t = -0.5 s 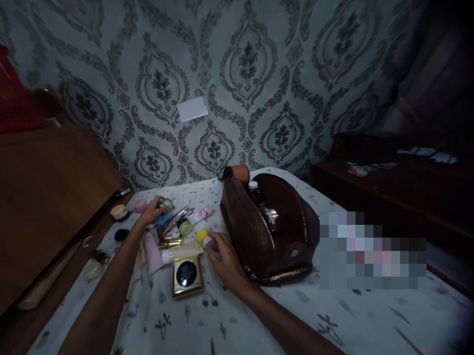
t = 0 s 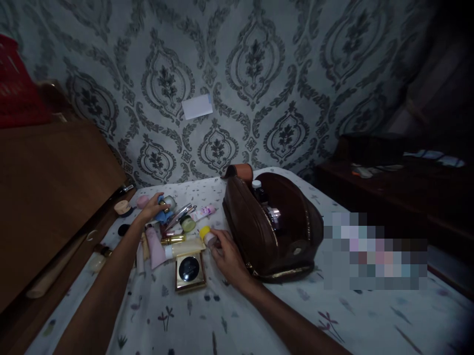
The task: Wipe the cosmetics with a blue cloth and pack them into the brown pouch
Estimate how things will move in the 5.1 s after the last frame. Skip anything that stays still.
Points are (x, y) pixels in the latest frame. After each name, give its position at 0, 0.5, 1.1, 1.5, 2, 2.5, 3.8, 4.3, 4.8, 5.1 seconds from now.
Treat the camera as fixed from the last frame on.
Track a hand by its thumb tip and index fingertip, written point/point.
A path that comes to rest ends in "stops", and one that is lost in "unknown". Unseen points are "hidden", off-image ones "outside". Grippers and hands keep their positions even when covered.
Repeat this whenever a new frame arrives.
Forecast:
blue cloth: (164, 215) (153, 222) (161, 221) (159, 245) (160, 270) (166, 279) (176, 287) (180, 292) (171, 293) (174, 275)
frosted glass jar with gold lid: (168, 204) (164, 216) (169, 222) (168, 244) (159, 301) (177, 303) (194, 286) (192, 303) (188, 288) (188, 276)
left hand: (170, 205)/(165, 195) (163, 210)/(162, 209) (172, 227)/(169, 214) (172, 256)/(170, 231) (155, 265)/(167, 261) (162, 302)/(169, 273) (178, 276)/(181, 281) (182, 291)/(187, 290) (171, 277)/(184, 263) (190, 294)/(186, 252)
right hand: (214, 247)/(208, 231) (213, 247)/(207, 232) (192, 280)/(177, 276) (197, 275)/(185, 262) (184, 304)/(176, 271) (166, 330)/(173, 279) (180, 312)/(187, 274) (182, 322)/(181, 283) (178, 320)/(190, 272) (198, 273)/(190, 256)

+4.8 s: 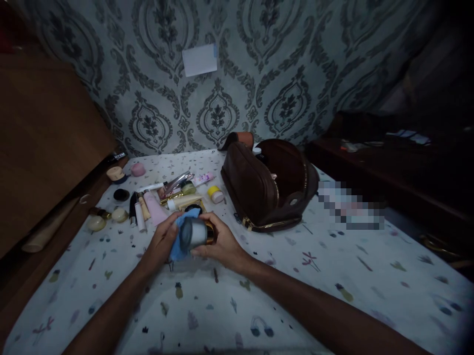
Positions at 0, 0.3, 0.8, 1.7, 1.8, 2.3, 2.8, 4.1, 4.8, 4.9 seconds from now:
blue cloth: (180, 237) (181, 224) (186, 243) (183, 265) (184, 265) (196, 221) (187, 230) (288, 187) stops
frosted glass jar with gold lid: (196, 233) (195, 224) (195, 219) (197, 231) (197, 232) (196, 241) (201, 235) (341, 144) (282, 163) (277, 165)
left hand: (181, 222)/(190, 216) (199, 237)/(191, 207) (193, 229)/(194, 222) (189, 219)/(194, 236) (190, 220)/(191, 232) (202, 243)/(201, 227) (189, 236)/(190, 233) (290, 186)/(292, 188) (273, 198)/(287, 195) (272, 198)/(286, 194)
right hand: (190, 255)/(197, 221) (207, 218)/(195, 210) (199, 229)/(206, 203) (189, 253)/(193, 213) (190, 249)/(194, 213) (191, 254)/(192, 228) (190, 257)/(190, 227) (319, 154)/(326, 133) (267, 186)/(257, 170) (267, 184)/(257, 173)

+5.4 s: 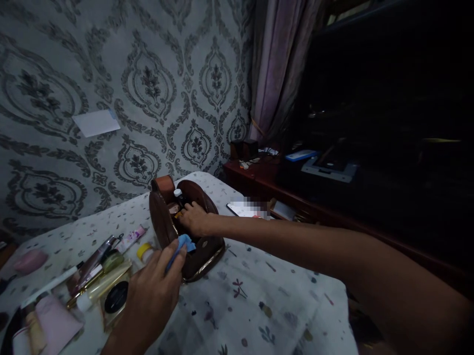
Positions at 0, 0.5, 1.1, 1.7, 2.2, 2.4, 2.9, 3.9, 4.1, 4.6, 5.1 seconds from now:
blue cloth: (184, 246) (185, 245) (185, 244) (186, 243) (185, 244) (186, 279) (148, 290) (137, 309) (139, 323) outside (120, 352)
frosted glass jar with gold lid: (179, 215) (179, 218) (179, 220) (188, 224) stops
small jar with yellow lid: (145, 253) (145, 253) (145, 253) (145, 253) (145, 253) (145, 253) (147, 262) (152, 284) (150, 308) (141, 309) (135, 325)
left hand: (175, 264)/(186, 249) (176, 265)/(187, 248) (177, 263)/(187, 247) (177, 265)/(188, 247) (174, 267)/(187, 248) (173, 291)/(183, 289) (142, 263)/(143, 248) (136, 304)/(141, 280) (134, 308)/(145, 287) (118, 314)/(134, 307) (108, 297)/(123, 307)
right hand: (186, 228)/(182, 223) (184, 227)/(184, 224) (184, 227)/(181, 224) (185, 211)/(180, 212) (174, 215)/(175, 220) (180, 253)/(188, 256) (166, 318)/(151, 321) (139, 291)/(141, 275) (136, 305)/(132, 305) (126, 340)/(133, 299) outside/(138, 311)

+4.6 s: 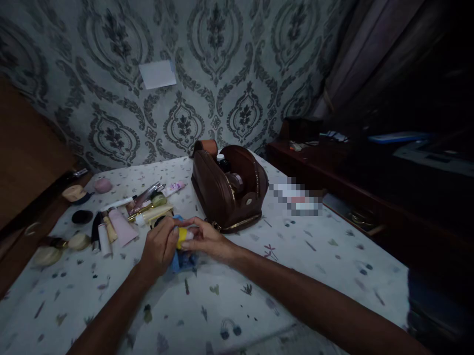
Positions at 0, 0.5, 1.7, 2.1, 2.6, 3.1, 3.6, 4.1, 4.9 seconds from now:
blue cloth: (181, 259) (175, 254) (171, 261) (172, 250) (161, 252) (134, 257) (132, 253) (128, 240) (82, 208)
small jar with yellow lid: (185, 237) (182, 244) (181, 242) (182, 240) (187, 228) (182, 223) (177, 219) stops
beige jar with navy lid: (76, 194) (76, 194) (76, 194) (76, 194) (76, 194) (76, 194) (76, 194) (76, 194) (86, 192)
left hand: (177, 228)/(185, 230) (169, 215)/(175, 229) (175, 221)/(185, 238) (172, 215)/(180, 219) (160, 211)/(158, 225) (146, 220)/(143, 232) (138, 218)/(142, 224) (126, 204)/(130, 209) (72, 182)/(76, 188)
right hand: (182, 246)/(182, 227) (187, 258)/(186, 235) (181, 258)/(176, 244) (179, 256)/(177, 240) (182, 238)/(183, 224) (179, 232)/(181, 222) (173, 227)/(176, 217) (174, 230)/(177, 213) (175, 226)/(177, 214)

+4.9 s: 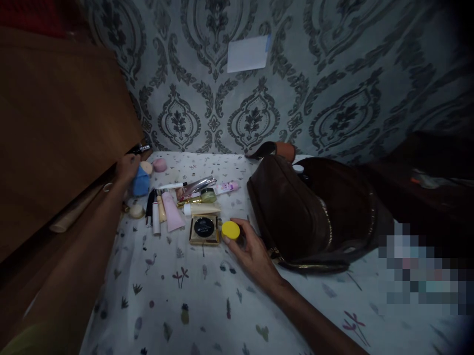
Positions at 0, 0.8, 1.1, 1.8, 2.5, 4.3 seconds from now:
blue cloth: (141, 181) (149, 191) (149, 202) (149, 238) (188, 286) hidden
beige jar with navy lid: (146, 168) (155, 181) (156, 192) (161, 229) (209, 270) (226, 292)
left hand: (139, 156)/(140, 162) (155, 167)/(153, 171) unknown
right hand: (228, 236)/(229, 222) (228, 236)/(229, 223) (228, 236)/(229, 222) (231, 236)/(232, 220) (206, 298)/(205, 251) (232, 344)/(222, 263)

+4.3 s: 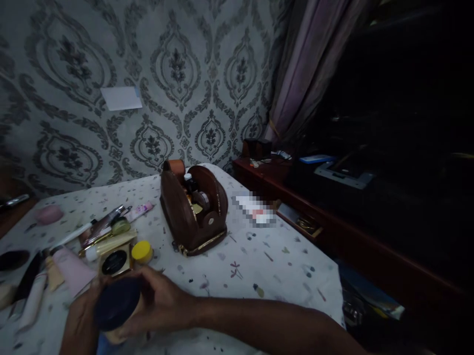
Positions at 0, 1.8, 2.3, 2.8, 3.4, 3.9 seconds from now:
blue cloth: hidden hidden hidden (114, 291) (107, 320) (120, 326)
beige jar with navy lid: (121, 308) (140, 288) (140, 295) (132, 307) (129, 292) (145, 278)
right hand: (116, 350)/(122, 283) (124, 326)/(136, 275) (123, 338)/(132, 282) (121, 352)/(119, 290) (116, 344)/(120, 271) (132, 314)/(127, 258)

